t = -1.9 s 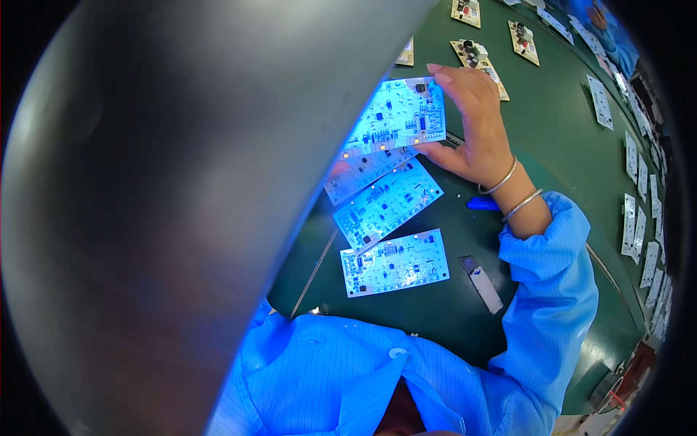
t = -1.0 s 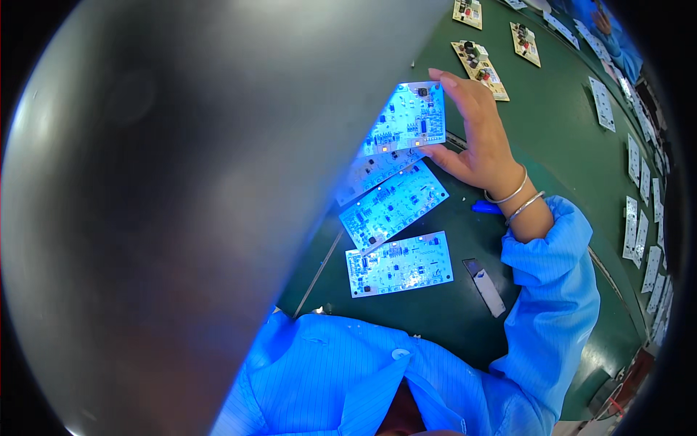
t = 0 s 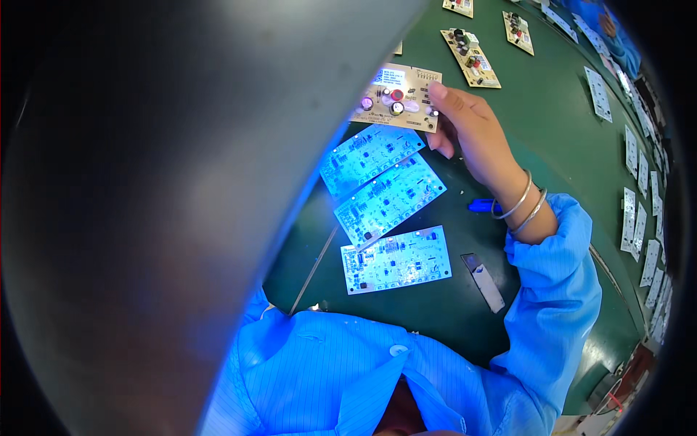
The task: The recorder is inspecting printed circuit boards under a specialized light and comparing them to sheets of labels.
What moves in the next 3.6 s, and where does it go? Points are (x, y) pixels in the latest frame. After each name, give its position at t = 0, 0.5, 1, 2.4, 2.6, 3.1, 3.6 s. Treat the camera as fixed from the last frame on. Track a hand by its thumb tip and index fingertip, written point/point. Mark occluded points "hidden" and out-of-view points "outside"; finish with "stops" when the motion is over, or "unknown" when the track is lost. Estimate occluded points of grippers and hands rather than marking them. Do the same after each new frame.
printed circuit board: (390, 97) (402, 103) (410, 109) (493, 50) (528, 78) (508, 87) (499, 81)
printed circuit board: (627, 219) (627, 219) (627, 219) (627, 219) (627, 219) (627, 219) (621, 204)
left hand: (302, 97)/(317, 78) (312, 100)/(324, 79) (314, 100)/(332, 86) (297, 144)/(333, 112) (301, 140)/(327, 121) (305, 141)/(319, 131) (299, 115)/(302, 125)
right hand: (433, 83)/(428, 124) (443, 82)/(432, 114) (450, 84)/(441, 110) (538, 77)/(530, 77) (547, 100)/(535, 91) (524, 111)/(529, 95) (616, 189)/(620, 183)

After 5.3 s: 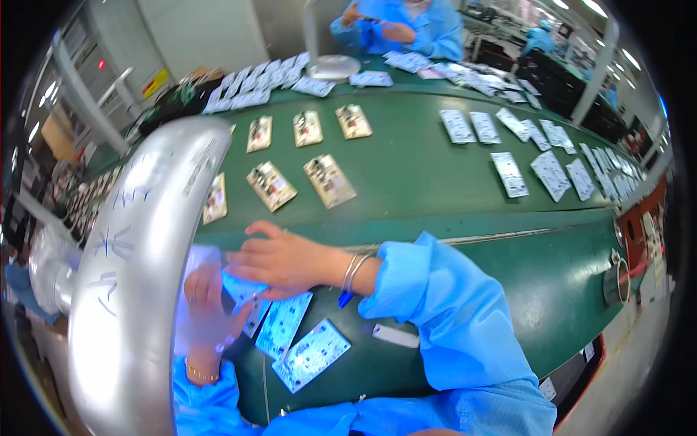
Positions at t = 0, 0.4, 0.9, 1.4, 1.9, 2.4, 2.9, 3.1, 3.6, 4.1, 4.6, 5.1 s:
printed circuit board: (244, 286) (236, 267) (239, 269) (241, 267) (241, 268) (247, 266) (249, 260) (250, 260) (252, 258) (245, 261) (258, 251) (276, 258)
left hand: (249, 301)/(218, 271) (244, 299)/(189, 273) (243, 299)/(183, 267) (242, 295)/(185, 266) (247, 298)/(192, 270) (250, 300)/(195, 269) (252, 294)/(204, 261) (250, 290)/(197, 260) (251, 292)/(206, 258) (188, 267)/(232, 258) (192, 257)/(239, 258) (204, 267)/(245, 256)
right hand: (265, 292)/(229, 267) (270, 263)/(249, 221) (279, 262)/(260, 219) (282, 266)/(264, 219) (282, 264)/(264, 218) (288, 263)/(271, 216) (288, 264)/(272, 213) (290, 265)/(273, 213) (291, 266)/(273, 206) (287, 268)/(271, 221) (288, 248)/(273, 223) (289, 250)/(280, 234)

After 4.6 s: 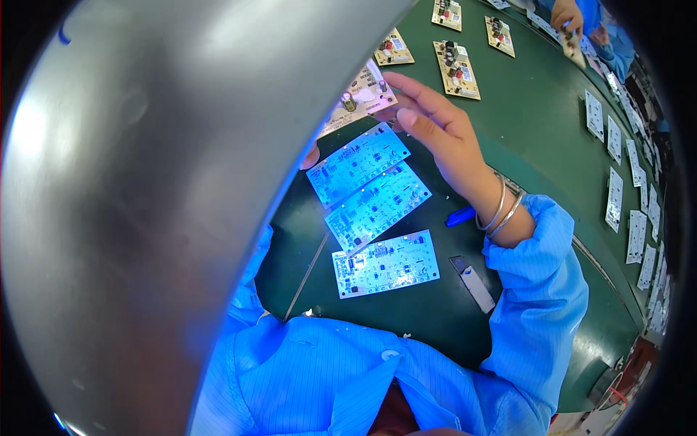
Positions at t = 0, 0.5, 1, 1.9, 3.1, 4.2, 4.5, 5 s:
printed circuit board: (357, 100) (379, 116) (394, 123) (420, 135) (489, 86) (478, 87) stops
printed circuit board: (614, 199) (614, 199) (614, 199) (614, 199) (614, 199) (599, 180) (581, 155) (447, 106)
left hand: (255, 89)/(320, 105) (269, 101)/(328, 105) (289, 111)/(330, 112) (300, 119)/(355, 139) (277, 112)/(312, 133) (277, 104)/(289, 134) (309, 126)/(320, 120) (337, 162)/(299, 98)
right hand: (401, 111)/(385, 76) (398, 115)/(386, 95) (399, 120)/(397, 127) (435, 116)/(409, 105) (513, 110)/(508, 102) (583, 190)/(603, 187) (568, 177)/(593, 159) (425, 147)/(432, 103)

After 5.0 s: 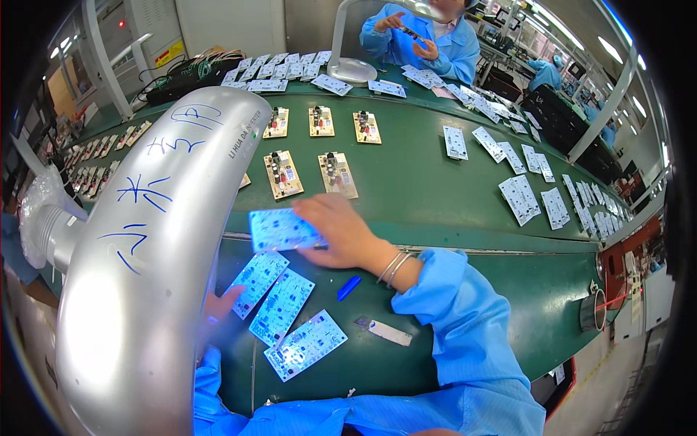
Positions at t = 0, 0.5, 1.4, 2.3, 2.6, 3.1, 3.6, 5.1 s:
printed circuit board: (288, 229) (259, 261) (253, 266) (255, 261) (252, 264) (265, 258) (266, 253) hidden
left hand: (243, 286)/(196, 242) (253, 292)/(222, 245) (257, 301)/(207, 258) (244, 291)/(182, 259) unknown
right hand: (305, 247)/(296, 211) (282, 272)/(263, 242) (290, 262)/(286, 205) (287, 262)/(289, 204) (286, 261)/(286, 203) (291, 261)/(291, 202) (299, 259)/(289, 227) (304, 251)/(295, 207)

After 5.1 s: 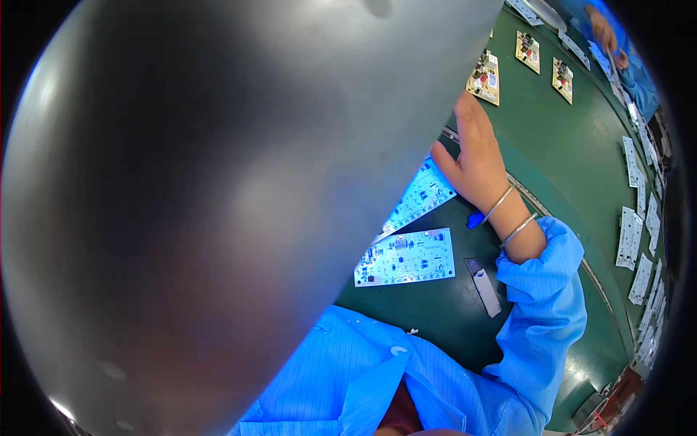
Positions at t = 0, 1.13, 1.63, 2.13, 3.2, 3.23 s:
printed circuit board: hidden (413, 157) (554, 93) (521, 92) stops
printed circuit board: (627, 238) (627, 238) (627, 238) (627, 238) (609, 209) (610, 209)
left hand: (311, 79)/(348, 110) (319, 104)/(355, 123) (328, 88)/(331, 108) (321, 93)/(320, 110) (324, 108)/(308, 97) (325, 107)/(308, 96)
right hand: (436, 141)/(452, 85) (425, 189)/(437, 101) (547, 110)/(576, 99) (563, 115)/(582, 100) (596, 220)/(617, 212) (596, 220)/(617, 212)

